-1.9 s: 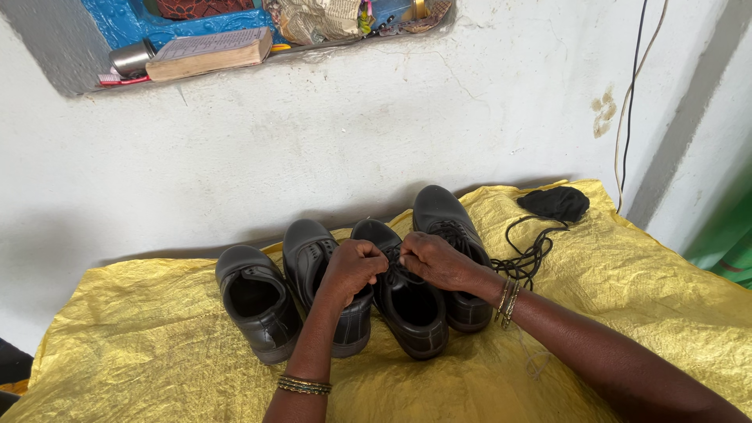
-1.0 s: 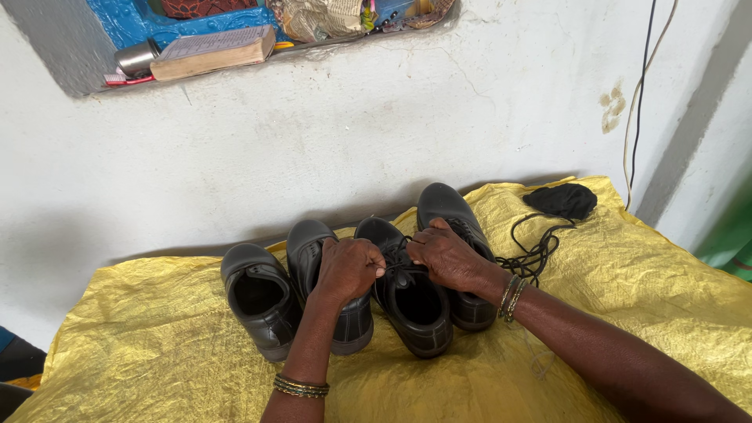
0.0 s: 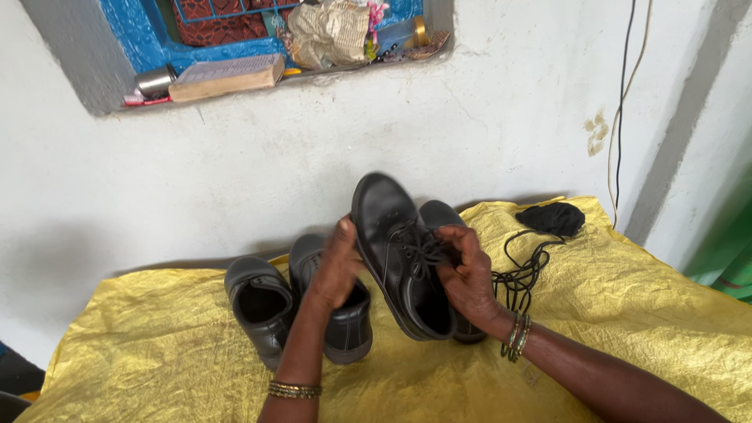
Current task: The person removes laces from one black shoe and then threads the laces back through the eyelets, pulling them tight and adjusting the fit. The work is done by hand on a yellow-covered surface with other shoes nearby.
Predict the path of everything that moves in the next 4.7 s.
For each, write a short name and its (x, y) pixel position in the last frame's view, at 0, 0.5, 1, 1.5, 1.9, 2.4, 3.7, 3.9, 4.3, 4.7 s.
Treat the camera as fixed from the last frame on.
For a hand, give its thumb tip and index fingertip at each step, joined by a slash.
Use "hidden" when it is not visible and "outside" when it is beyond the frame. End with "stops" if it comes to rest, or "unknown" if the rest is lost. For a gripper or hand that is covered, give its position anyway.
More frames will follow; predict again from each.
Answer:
black leather shoe: (402, 255) (368, 247) (382, 261) (387, 263) (387, 263) (406, 264) (397, 259) (394, 257) (396, 241) (388, 240)
black leather shoe: (444, 223) (444, 223) (444, 223) (444, 223) (444, 223) (444, 223) (457, 264) (460, 252) (468, 209) (472, 209)
left hand: (344, 225)/(364, 215) (326, 220)/(336, 218) (327, 226)/(358, 220) (333, 224)/(363, 221) (336, 223)/(358, 220) (371, 223)/(352, 215) (378, 241)/(364, 221) (372, 240)/(357, 224) (367, 228)/(357, 214) (359, 228)/(348, 213)
right hand: (442, 265)/(440, 232) (396, 313)/(417, 239) (403, 316)/(414, 256) (403, 319)/(417, 259) (404, 316)/(418, 263) (417, 293)/(427, 253) (476, 260)/(469, 230) (486, 243)/(479, 218) (480, 222)/(491, 200) (467, 249)/(479, 210)

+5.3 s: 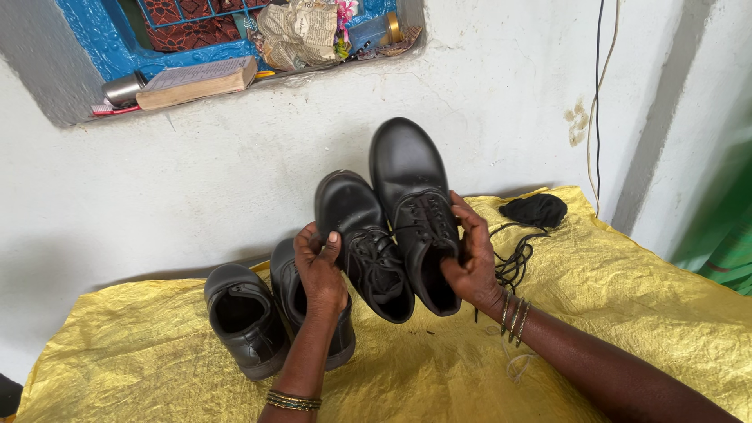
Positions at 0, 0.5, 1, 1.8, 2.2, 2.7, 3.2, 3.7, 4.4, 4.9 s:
black leather shoe: (417, 214) (426, 255) (415, 220) stops
black leather shoe: (290, 291) (290, 291) (290, 291) (290, 291) (290, 291) (290, 291) (290, 291) (314, 300) (339, 303) (350, 299)
black shoelace: (510, 270) (510, 270) (493, 286) (467, 279) (364, 277) hidden (362, 353) (371, 348) (420, 354) (408, 357)
left hand: (335, 231)/(322, 222) (359, 241)/(351, 225) (394, 291)/(382, 287) (396, 259)/(394, 251) (388, 250)/(392, 248) (328, 214)/(334, 213) (418, 296)/(418, 292) (317, 286)/(299, 257) (325, 264)/(322, 258) (325, 274)/(311, 267)
right hand: (448, 259)/(453, 206) (437, 236)/(436, 223) (487, 264)/(480, 247) (458, 224)/(457, 227) (422, 261)/(417, 259) (422, 260)/(420, 264) (428, 244)/(416, 249) (427, 248)/(418, 244) (434, 232)/(430, 227) (410, 257)/(416, 251)

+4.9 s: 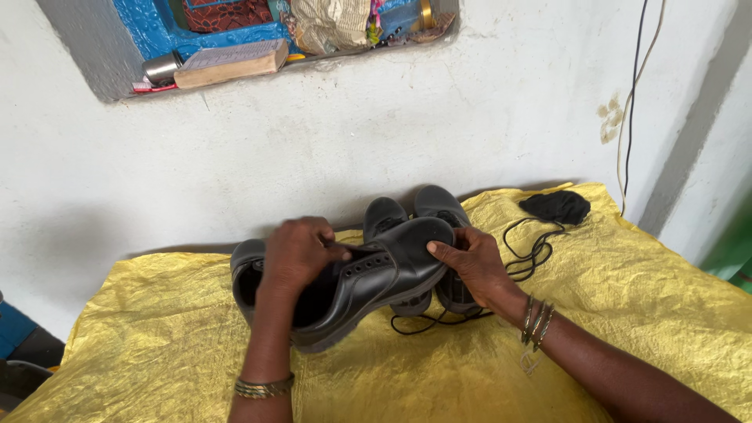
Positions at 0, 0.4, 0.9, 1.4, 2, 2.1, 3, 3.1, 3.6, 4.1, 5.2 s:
black leather shoe: (370, 280) (380, 270) (376, 282) (380, 276) (385, 289) (389, 285) (384, 291) (385, 290) (383, 279) (392, 287) (395, 268)
black shoelace: (435, 322) (427, 316) (433, 318) (429, 318) (462, 309) (474, 297) (418, 289) (417, 287) (407, 278) (415, 287) (471, 322)
left hand: (345, 257)/(332, 250) (339, 278)/(330, 279) (389, 312)/(382, 318) (387, 314)/(400, 297) (397, 314)/(415, 294) (393, 311)/(410, 290) (391, 302)/(404, 289) (391, 302)/(405, 289) (394, 300)/(401, 280) (402, 299)/(411, 283) (391, 274)/(392, 252)
right hand: (430, 247)/(436, 241) (434, 246)/(442, 226) (432, 251)/(444, 226) (430, 252)/(443, 223) (440, 254)/(430, 247) (472, 227)/(459, 239) (427, 298)/(424, 293) (432, 298)/(430, 295) (430, 296)/(419, 278) (432, 291)/(423, 287) (402, 234)/(400, 238)

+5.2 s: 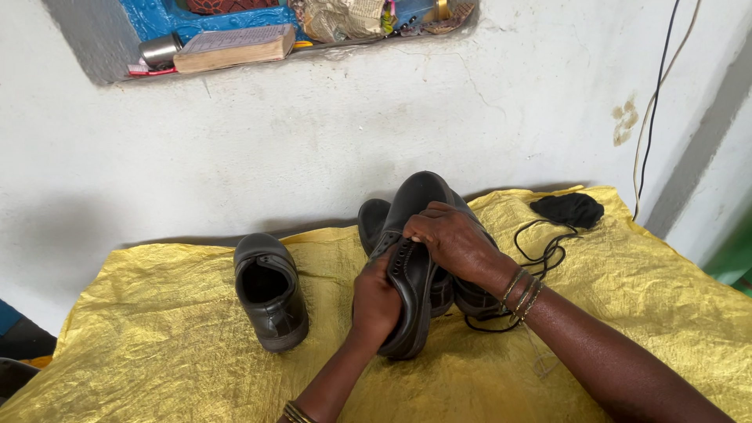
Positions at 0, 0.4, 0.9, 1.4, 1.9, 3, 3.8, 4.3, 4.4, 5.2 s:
black leather shoe: (409, 268) (409, 273) (418, 268) (402, 274) (402, 274) (402, 274) (402, 274) (397, 276) (395, 276) (402, 278)
black shoelace: (488, 325) (491, 327) (498, 321) (504, 309) (355, 257) (604, 118) (438, 211) (438, 339) (438, 340) (458, 328)
left hand: (402, 273)/(404, 250) (409, 257)/(414, 253) (414, 286)/(408, 295) (298, 233)/(301, 237) (295, 236)/(297, 243) (386, 263)/(390, 258) (391, 253)/(404, 254) (383, 241)/(402, 268) (377, 241)/(404, 261) (378, 274)/(378, 245)
right hand: (416, 233)/(415, 237) (421, 241)/(413, 243) (447, 228)/(447, 226) (444, 241)/(459, 243) (431, 247)/(442, 262) (647, 114)/(683, 57) (449, 208)/(458, 211) (390, 280)/(373, 242) (380, 280)/(370, 255) (420, 212)/(412, 207)

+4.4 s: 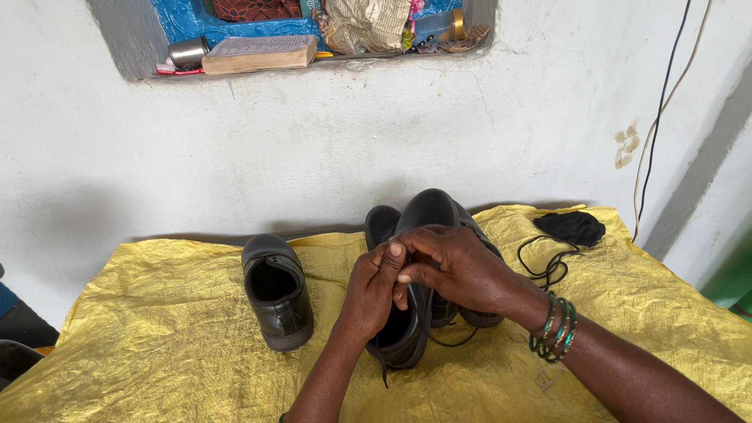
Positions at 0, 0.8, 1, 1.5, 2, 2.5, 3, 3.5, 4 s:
black shoelace: (451, 342) (467, 335) (468, 333) (475, 337) (473, 337) (477, 338) (395, 368) (398, 371) (392, 372)
left hand: (395, 244)/(418, 266) (388, 279)/(389, 250) (382, 269)/(383, 253) (392, 279)/(402, 265) (388, 269)/(381, 274) (408, 277)/(397, 293) (408, 286)/(409, 285) (423, 275)/(420, 280) (421, 272)/(425, 276)
right hand: (398, 281)/(388, 256) (435, 220)/(427, 214) (430, 226)/(427, 223) (421, 246)/(424, 252) (434, 250)/(428, 245) (436, 250)/(430, 243) (429, 253)/(424, 248) (433, 248)/(429, 251) (431, 251)/(428, 253)

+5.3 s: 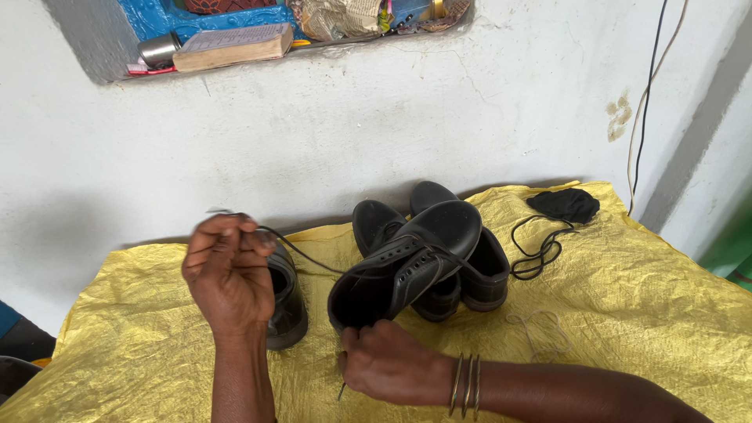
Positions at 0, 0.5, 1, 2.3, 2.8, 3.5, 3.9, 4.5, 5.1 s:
black leather shoe: (403, 268) (403, 268) (399, 277) (409, 273) (400, 270) (407, 279) (409, 277) (405, 279) (405, 284)
black shoelace: (308, 257) (360, 266) (216, 297) (312, 336) (321, 336) (327, 344) (325, 339) (332, 334) (336, 340)
left hand: (231, 224)/(235, 224) (352, 268)/(359, 260) (55, 342)/(64, 322) (386, 263)/(396, 257) (421, 296)/(424, 292) (397, 288)/(403, 290) (374, 282)/(382, 277) (405, 267)/(409, 267) (414, 273)/(410, 267)
right hand: (365, 363)/(378, 360) (354, 274)/(346, 294) (450, 256)/(435, 226) (413, 250)/(400, 234) (421, 258)/(408, 245) (414, 265)/(409, 255) (394, 269)/(404, 258) (399, 252)/(403, 255) (403, 256)/(409, 258)

